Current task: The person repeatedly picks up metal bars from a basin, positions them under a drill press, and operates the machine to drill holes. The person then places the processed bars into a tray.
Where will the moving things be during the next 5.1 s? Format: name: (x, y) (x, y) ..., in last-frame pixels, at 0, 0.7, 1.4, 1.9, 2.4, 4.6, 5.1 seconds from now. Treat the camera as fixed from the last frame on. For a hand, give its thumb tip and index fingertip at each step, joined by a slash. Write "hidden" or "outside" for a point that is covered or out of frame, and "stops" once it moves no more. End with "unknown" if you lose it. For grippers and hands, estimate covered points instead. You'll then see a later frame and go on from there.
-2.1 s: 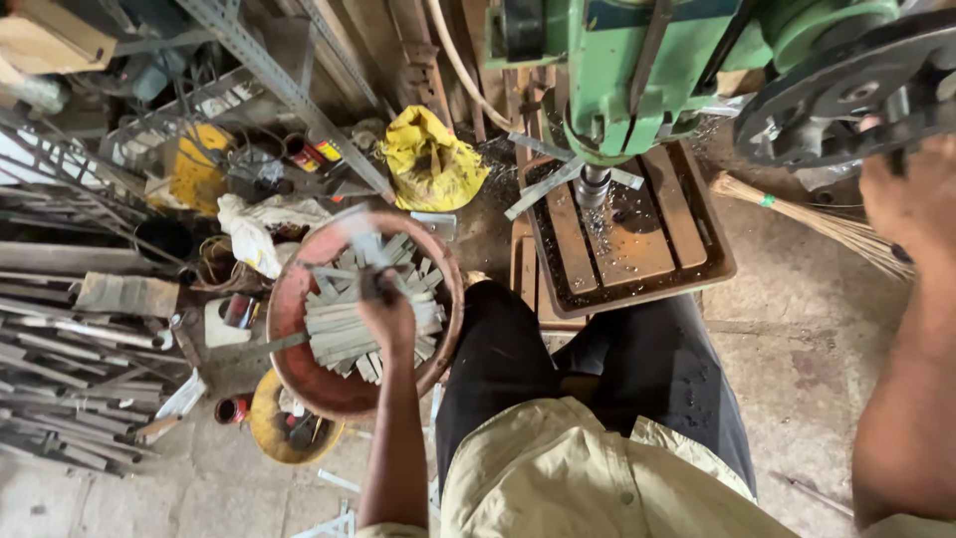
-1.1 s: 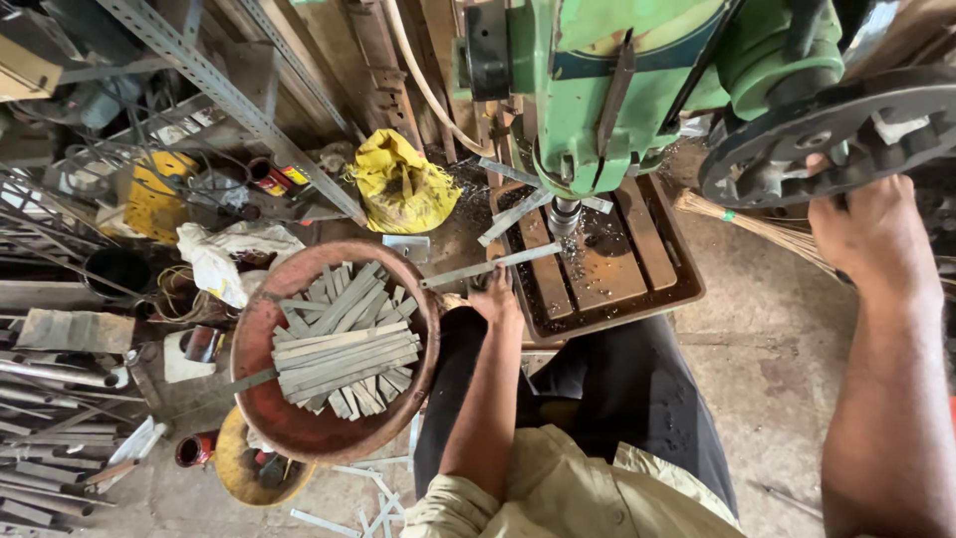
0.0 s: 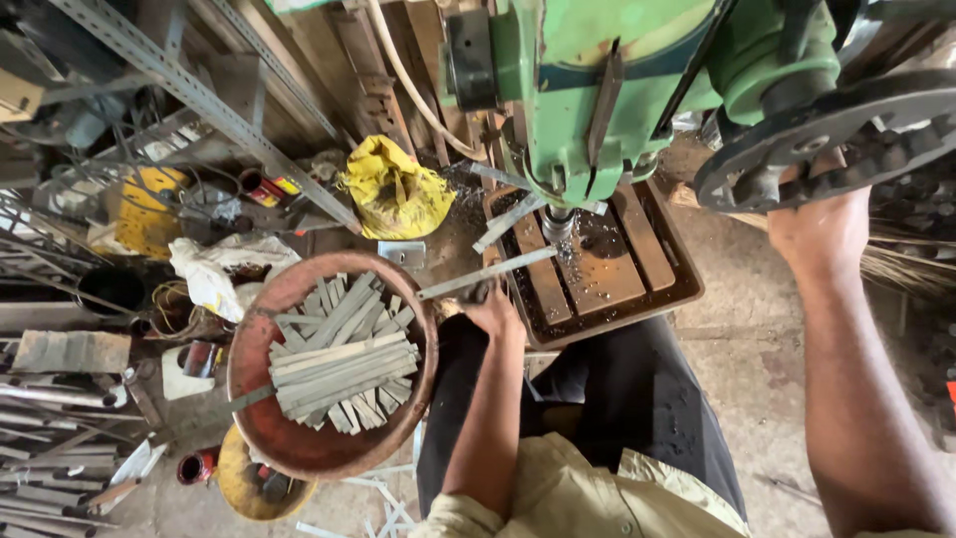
black drill press feed wheel with handle: (829, 143) (818, 143) (815, 141) (811, 137) (803, 135) hidden (793, 123)
left hand: (485, 278)/(469, 279) (510, 276)/(492, 267) (511, 262)/(488, 265) (514, 261)/(484, 275) (514, 261)/(485, 270) (337, 418)/(340, 413) (361, 352)/(354, 341)
right hand: (790, 171)/(802, 154) (784, 162)/(802, 145) (785, 160)/(799, 139) (785, 164)/(800, 136) (782, 157)/(792, 131) unknown

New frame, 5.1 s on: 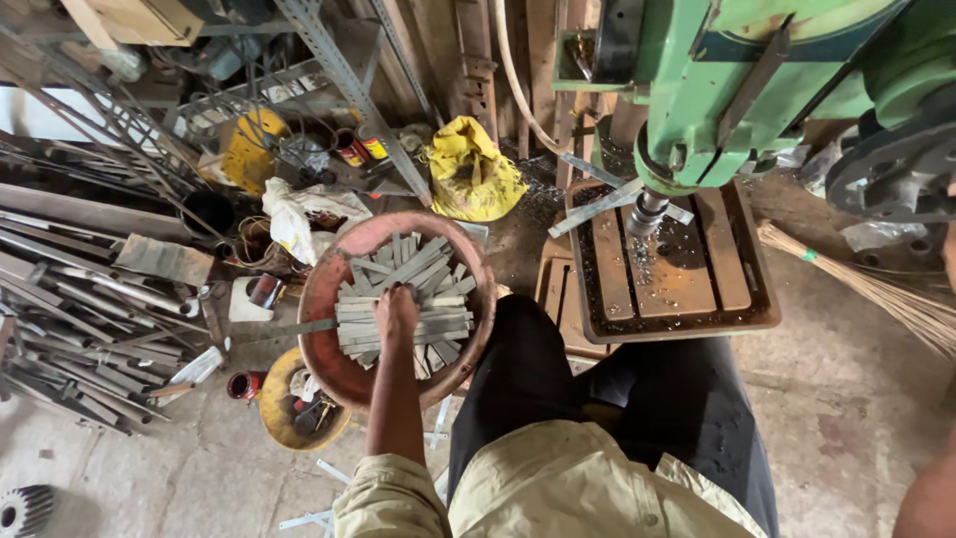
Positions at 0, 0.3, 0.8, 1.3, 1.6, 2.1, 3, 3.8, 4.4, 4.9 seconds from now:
flat grey metal bar: hidden (407, 272) (497, 270) (551, 273) stops
black drill press feed wheel with handle: (919, 167) (926, 166) (942, 164) outside outside outside outside (923, 185) (942, 183) (926, 175)
left hand: (416, 305)/(411, 293) (416, 277)/(418, 262) (497, 284)/(500, 279) (553, 270)/(537, 281) (555, 266)/(531, 273) (555, 265)/(533, 273) (559, 278)/(554, 266) (566, 276)/(558, 271) (572, 271)/(564, 266) (566, 271)/(566, 262)

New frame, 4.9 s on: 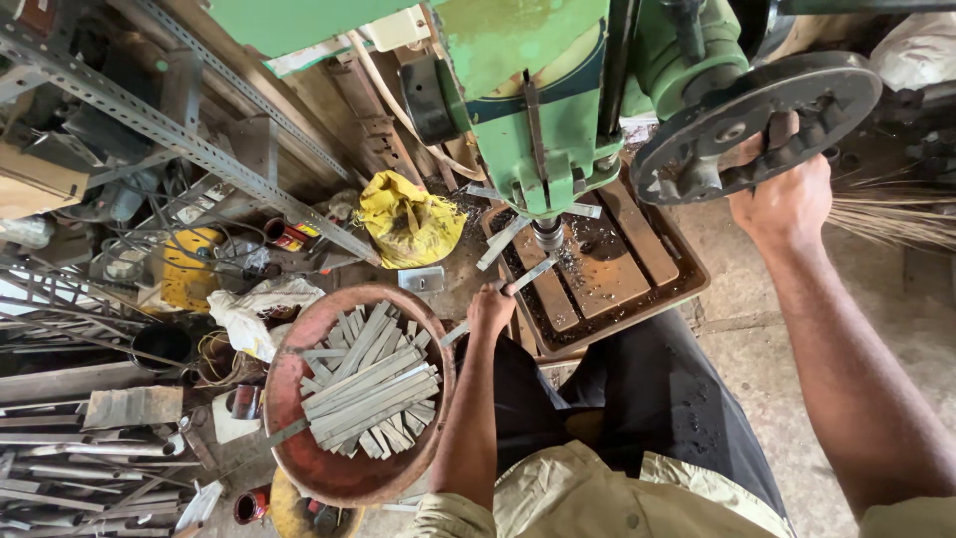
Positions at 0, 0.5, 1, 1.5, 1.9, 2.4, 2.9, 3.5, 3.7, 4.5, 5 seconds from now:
flat grey metal bar: (497, 300) (500, 296) (500, 294) (498, 294) (501, 292) (463, 288) (480, 292) (489, 285) stops
black drill press feed wheel with handle: (754, 129) (756, 122) (754, 119) (754, 123) (760, 119) (757, 114) (751, 114) (777, 113) (770, 114) (768, 123) (771, 121)
left hand: (507, 292)/(506, 283) (508, 289)/(503, 286) (506, 286)/(498, 291) (509, 280)/(494, 289) (509, 281)/(499, 289) (471, 299)/(465, 288) (451, 311)/(453, 297) (480, 289)/(469, 286) (492, 289)/(466, 288) stops
right hand: (750, 135)/(772, 114) (756, 131)/(770, 120) (758, 128)/(768, 122) (753, 134)/(767, 120) (744, 128)/(756, 105) (825, 148)/(834, 139) (811, 165)/(798, 154) (803, 167)/(819, 179) (787, 165)/(800, 164) (773, 168)/(757, 142) (755, 157)/(774, 137)

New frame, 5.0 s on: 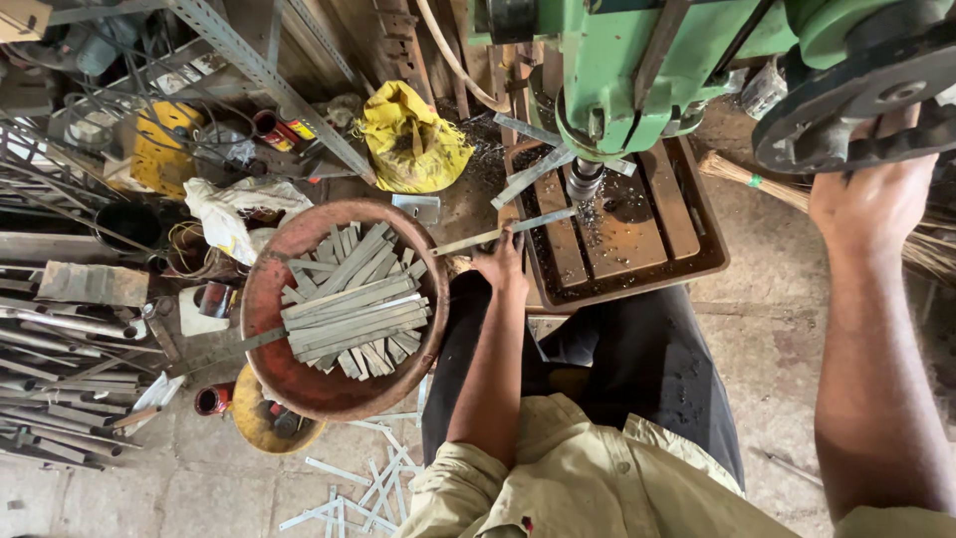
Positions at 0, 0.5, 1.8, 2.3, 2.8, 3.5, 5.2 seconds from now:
black drill press feed wheel with handle: (889, 93) (875, 81) (877, 109) (878, 109) (880, 103) (885, 98) (834, 109)
left hand: (505, 233)/(479, 232) (512, 212)/(497, 206) (529, 226)/(514, 219) (528, 228)/(509, 228) (532, 221)/(506, 225) (523, 225)/(505, 227) (373, 304)/(365, 290)
right hand: (856, 132)/(884, 112) (838, 129)/(901, 88) (844, 129)/(885, 97) (838, 127)/(852, 112) (834, 123)/(852, 111) (838, 118)/(853, 100) unknown

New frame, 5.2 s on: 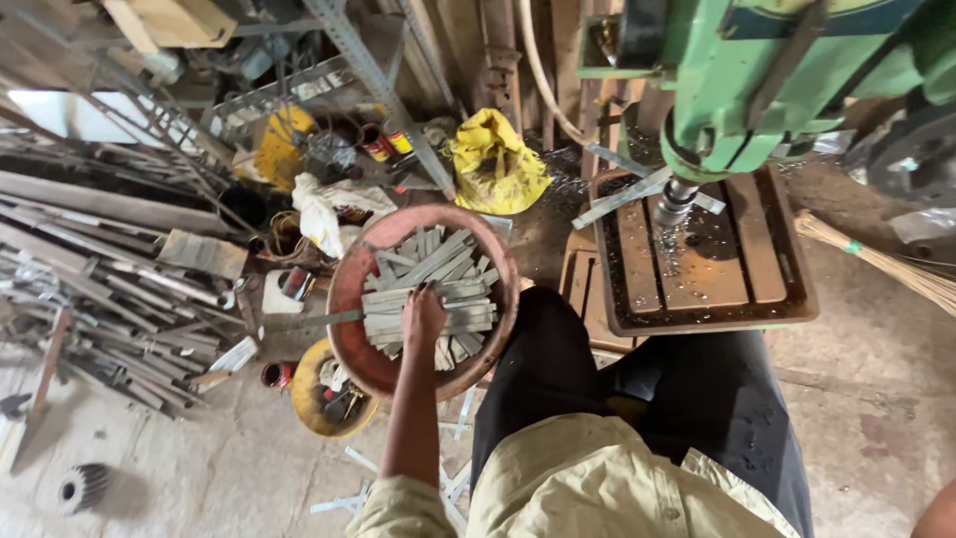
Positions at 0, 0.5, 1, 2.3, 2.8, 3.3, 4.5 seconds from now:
flat grey metal bar: hidden (442, 257) (506, 245) (691, 194) (663, 196) stops
wide flat grey metal bar: hidden hidden hidden hidden hidden (515, 248) (577, 257)
black drill press feed wheel with handle: (923, 161) (923, 161) outside outside outside hidden outside
left hand: (441, 300)/(436, 286) (432, 261)/(430, 248) (509, 236)/(504, 228) (601, 220)/(606, 194) (447, 295)/(436, 276) (532, 249)/(537, 234) (602, 250)/(580, 242)

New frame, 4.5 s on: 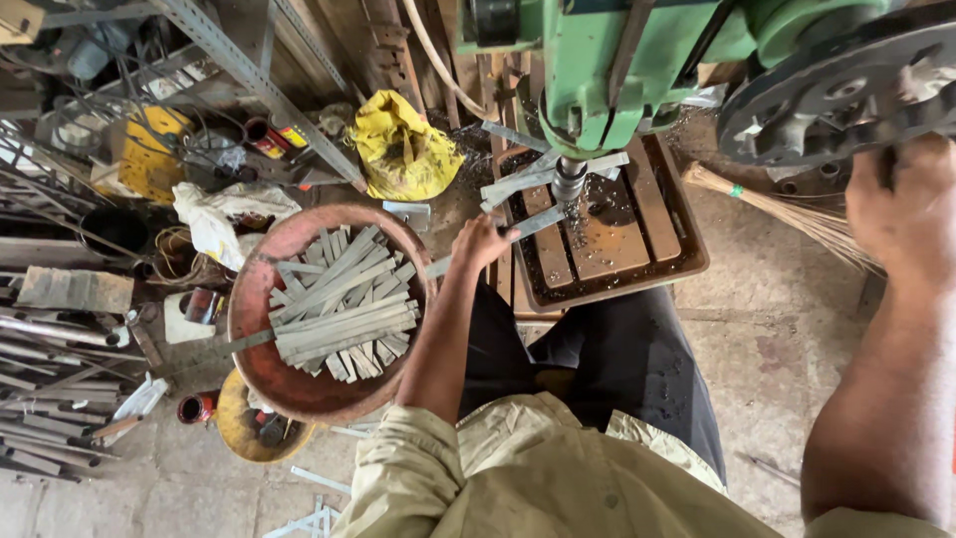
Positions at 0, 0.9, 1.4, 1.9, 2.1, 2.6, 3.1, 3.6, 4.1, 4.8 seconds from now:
wide flat grey metal bar: (496, 242) (497, 240) (494, 240) (498, 238) (497, 240) (501, 240) (499, 241) (497, 239) (498, 238) (469, 225)
black drill press feed wheel with handle: (854, 90) (854, 94) (853, 93) (874, 90) (881, 90) (876, 82) (855, 85) (871, 85) (879, 78) (896, 66)
left hand: (518, 232)/(496, 226) (520, 232)/(495, 229) (521, 230)/(494, 231) (520, 230)/(497, 229) (515, 232)/(498, 230) (518, 228)/(504, 228) (517, 226)/(492, 229) (518, 230)/(493, 225) (516, 229)/(500, 232) (468, 224)/(443, 219)
right hand: (871, 161)/(881, 165) (839, 156)/(839, 145) (833, 151)/(830, 142) (824, 131)/(830, 121) (825, 132)/(833, 115) (824, 118)/(855, 67) (809, 133)/(853, 62) (814, 116)/(851, 68) (890, 127)/(892, 147) (900, 117)/(895, 137)

